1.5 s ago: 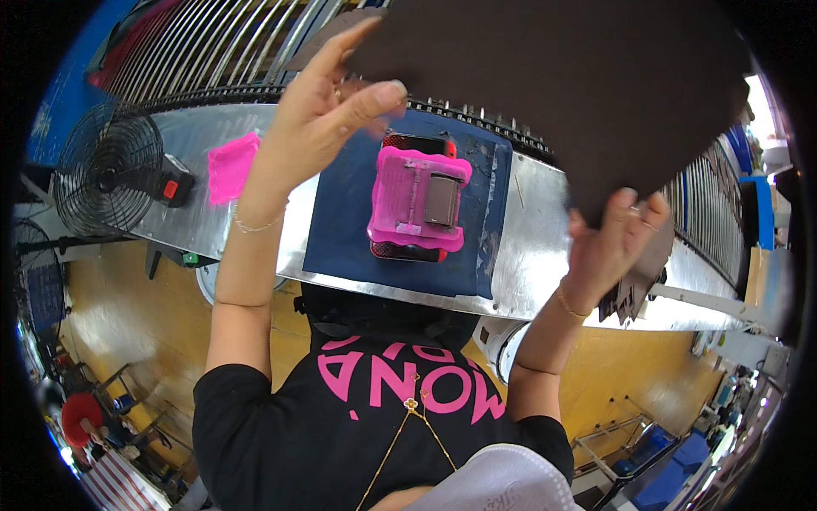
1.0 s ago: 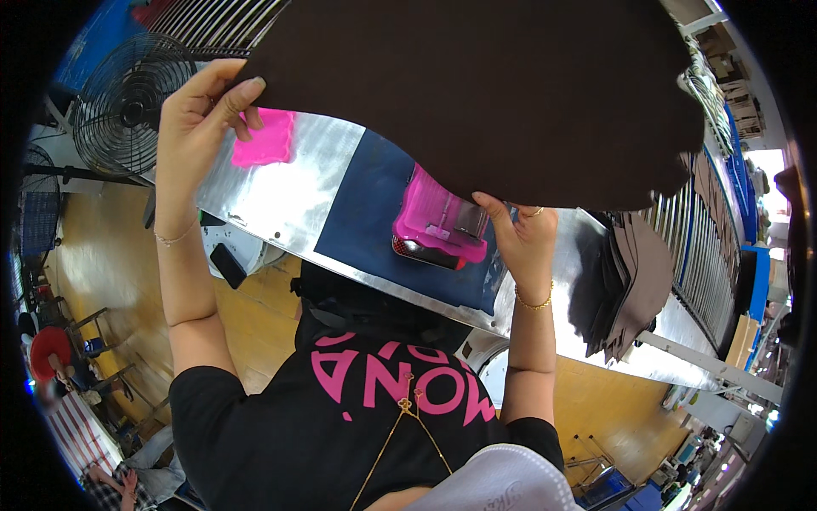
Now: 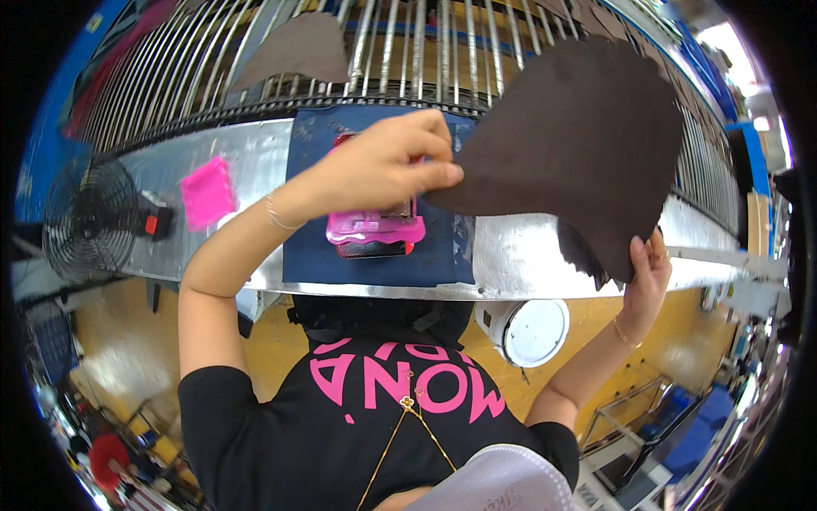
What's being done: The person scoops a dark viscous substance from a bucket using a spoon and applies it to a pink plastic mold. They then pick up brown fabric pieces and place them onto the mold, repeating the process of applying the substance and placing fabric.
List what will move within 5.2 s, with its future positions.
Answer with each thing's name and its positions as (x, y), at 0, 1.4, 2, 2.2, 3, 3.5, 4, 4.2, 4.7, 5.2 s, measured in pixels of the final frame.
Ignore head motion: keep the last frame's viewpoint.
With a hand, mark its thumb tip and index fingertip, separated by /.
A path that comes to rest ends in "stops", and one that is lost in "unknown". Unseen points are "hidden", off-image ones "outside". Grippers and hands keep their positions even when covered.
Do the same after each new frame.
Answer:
brown bell-shaped leather piece: (587, 143) (375, 73) (415, 127) (459, 160) (544, 112) (495, 98) (476, 96) (440, 79) (363, 98) (444, 154)
left hand: (450, 182)/(430, 179) (196, 124)/(195, 121) (252, 175)/(240, 168) (298, 170)/(290, 161) (404, 138)/(401, 153) (295, 133)/(310, 113) (270, 109)/(306, 110) (254, 112)/(255, 115) (155, 157)/(153, 149) (282, 171)/(278, 161)
right hand: (633, 239)/(636, 217) (456, 181)/(467, 145) (484, 201)/(479, 191) (503, 217)/(505, 205) (640, 219)/(639, 196) (611, 191)/(600, 165) (591, 181)/(586, 156) (548, 179)/(550, 151) (407, 183)/(392, 179) (503, 219)/(500, 212)

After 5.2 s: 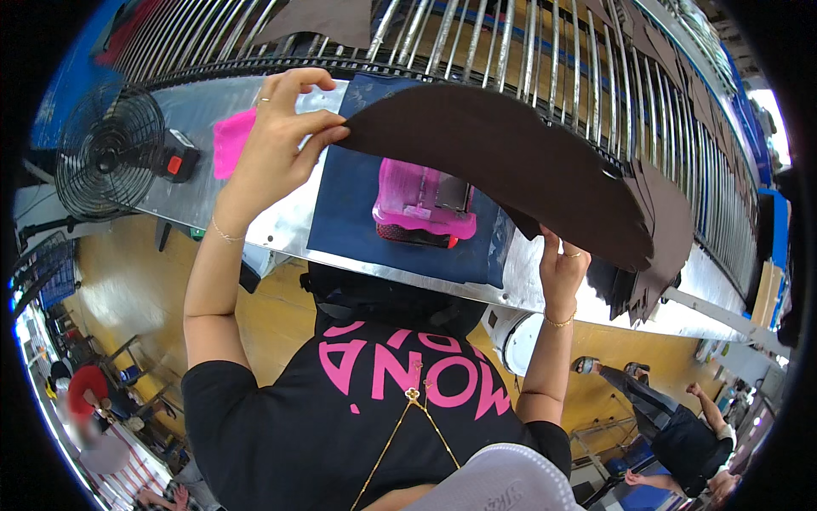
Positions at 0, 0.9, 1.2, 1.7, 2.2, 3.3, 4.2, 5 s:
brown bell-shaped leather piece: (511, 156) (639, 162) (639, 132) (587, 67) (501, 15) (449, 28) stops
brown bell-shaped leather piece: hidden hidden hidden hidden (669, 228) (664, 231) (666, 231) (523, 39)
left hand: (336, 135)/(334, 123) (510, 138)/(513, 147) (448, 90)/(468, 98) (377, 30)/(412, 49) (401, 25)/(393, 21) (322, 46)/(317, 78) (329, 74)/(323, 96) (347, 62)/(356, 48)
right hand: (545, 231)/(545, 224) (675, 280)/(679, 260) (673, 253)/(672, 229) (647, 174)/(639, 152) (565, 84)/(564, 77) (647, 269)/(659, 286) (647, 261)/(655, 281) (577, 161)/(587, 153)

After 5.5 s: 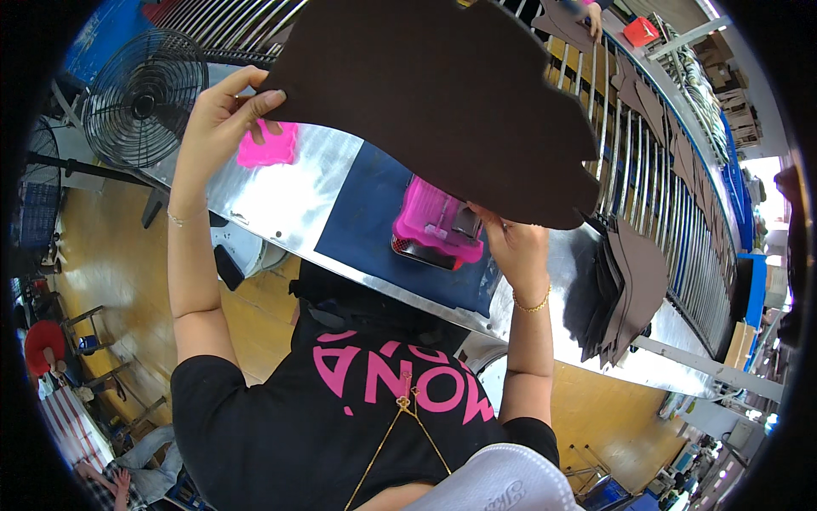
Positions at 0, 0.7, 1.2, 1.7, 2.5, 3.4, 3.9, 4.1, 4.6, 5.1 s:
brown bell-shaped leather piece: (440, 102) (554, 265) (622, 207) (585, 158) (467, 108) (499, 165) (581, 267) (618, 274) (629, 203) (606, 201)
left hand: (275, 98)/(281, 88) (467, 206)/(471, 198) (530, 181)/(519, 193) (433, 89)/(440, 103) (275, 101)/(272, 89) (345, 140)/(344, 130) (456, 209)/(465, 200) (489, 233)/(489, 221) (515, 191)/(518, 203) (462, 141)/(479, 143)
right hand: (476, 211)/(477, 196) (580, 300)/(584, 294) (646, 304)/(650, 287) (629, 253)/(626, 231) (494, 215)/(498, 218) (528, 254)/(529, 248) (577, 311)/(581, 308) (617, 333)/(621, 329) (650, 324)/(659, 306) (637, 295)/(644, 276)

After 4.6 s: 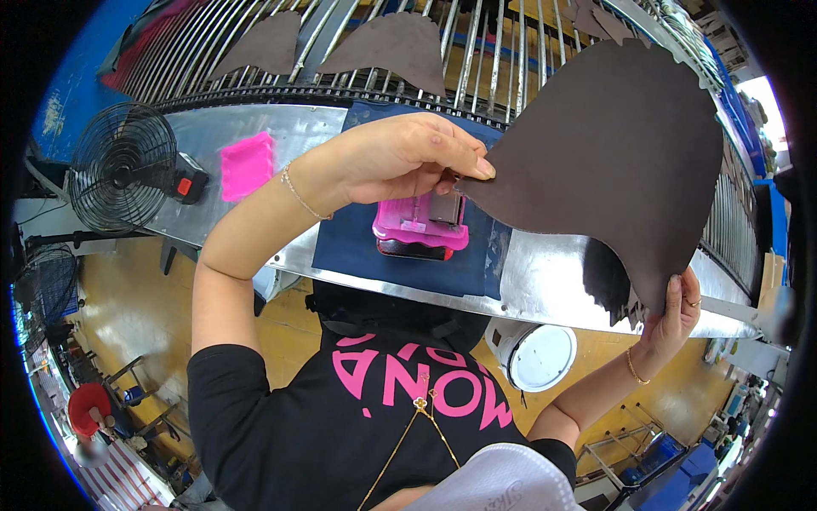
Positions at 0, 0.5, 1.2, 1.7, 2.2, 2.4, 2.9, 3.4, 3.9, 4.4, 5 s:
brown bell-shaped leather piece: (619, 153) (585, 155) (420, 80) (444, 106) (548, 173) (587, 169) (600, 176) (573, 137) (538, 88) (507, 55) (485, 71)
left hand: (482, 169)/(491, 179) (414, 129)/(435, 125) (235, 98)/(233, 87) (250, 138)/(248, 127) (381, 154)/(384, 145) (427, 171)/(429, 163) (443, 144)/(417, 141) (364, 60)/(438, 78) (391, 49)/(427, 65) (441, 62)/(433, 61) (379, 109)/(395, 116)
right hand: (674, 282)/(681, 261) (654, 253)/(658, 231) (493, 183)/(503, 171) (501, 209)/(498, 207) (551, 246)/(558, 242) (591, 259)/(598, 258) (654, 270)/(657, 247) (645, 244)/(639, 218) (641, 207)/(634, 184) (567, 109)/(569, 102) (514, 218)/(530, 186)

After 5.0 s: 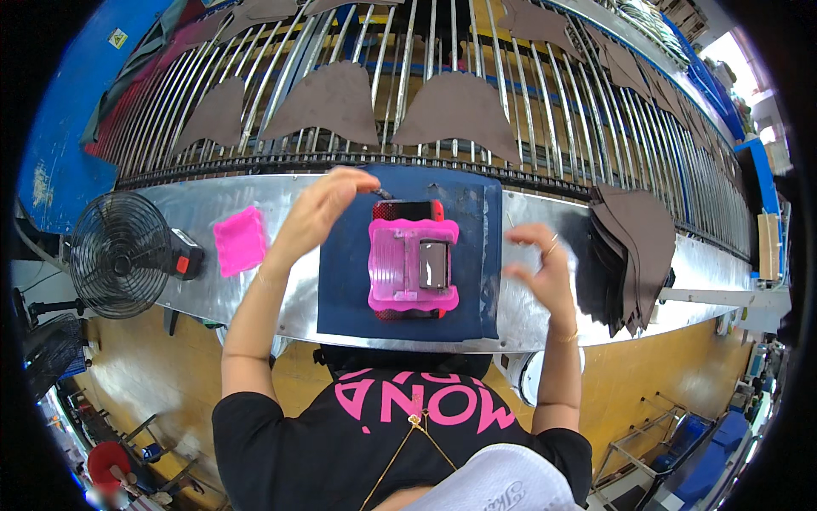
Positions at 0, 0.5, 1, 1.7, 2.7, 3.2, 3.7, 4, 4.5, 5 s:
pink plastic roller tray: (414, 266) (415, 261) (417, 265) (439, 299) (552, 386) (537, 377) (530, 373) (528, 373) (532, 379) (527, 381)
round white bucket lid: (541, 378) (541, 378) (541, 378) (541, 378) (562, 373) (564, 372) stops
left hand: (356, 184)/(373, 184) (346, 222)/(382, 218) (392, 228)/(428, 205) (345, 200)/(413, 209) (567, 341)/(559, 364) (549, 340)/(537, 358) (541, 338)/(529, 354) (539, 342)/(526, 354) (542, 351)/(530, 360) (531, 360)/(523, 363)
right hand: (499, 263)/(510, 230) (440, 306)/(457, 275) (442, 301)/(459, 275) (478, 343)/(493, 302) (535, 361)/(537, 364) (532, 355)/(539, 357) (545, 357)/(549, 362) (545, 410)/(546, 417) (537, 405)/(533, 404) (529, 399)/(531, 398)

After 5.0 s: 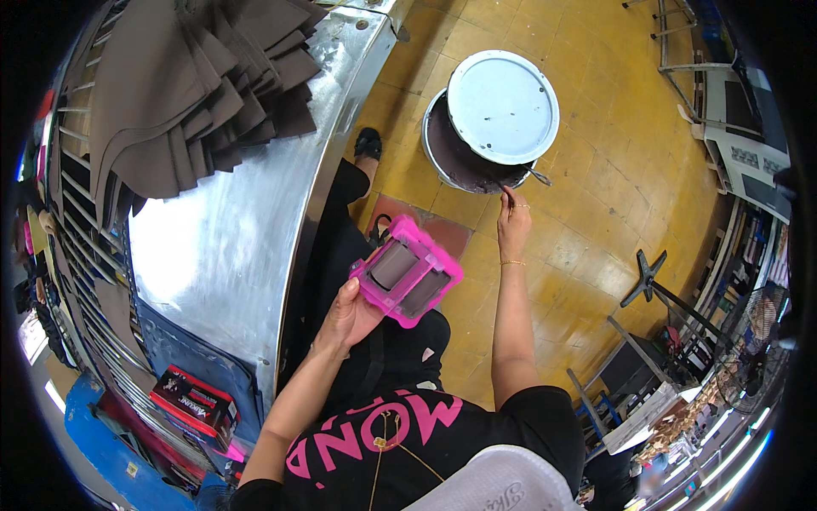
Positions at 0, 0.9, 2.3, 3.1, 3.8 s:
pink plastic roller tray: (407, 271) (420, 249) (425, 251) (424, 233) (428, 180)
long black spoon: (503, 189) (555, 208) (509, 221) (530, 207) (550, 168)
left hand: (352, 278)/(385, 250) (382, 288)/(386, 240) (376, 301)/(381, 236) (377, 281)/(384, 220) (389, 221)/(395, 175)
right hand: (504, 195)/(506, 189) (601, 217)/(588, 212) (579, 169)/(538, 183) (627, 157)/(592, 164) (626, 139)/(601, 139)

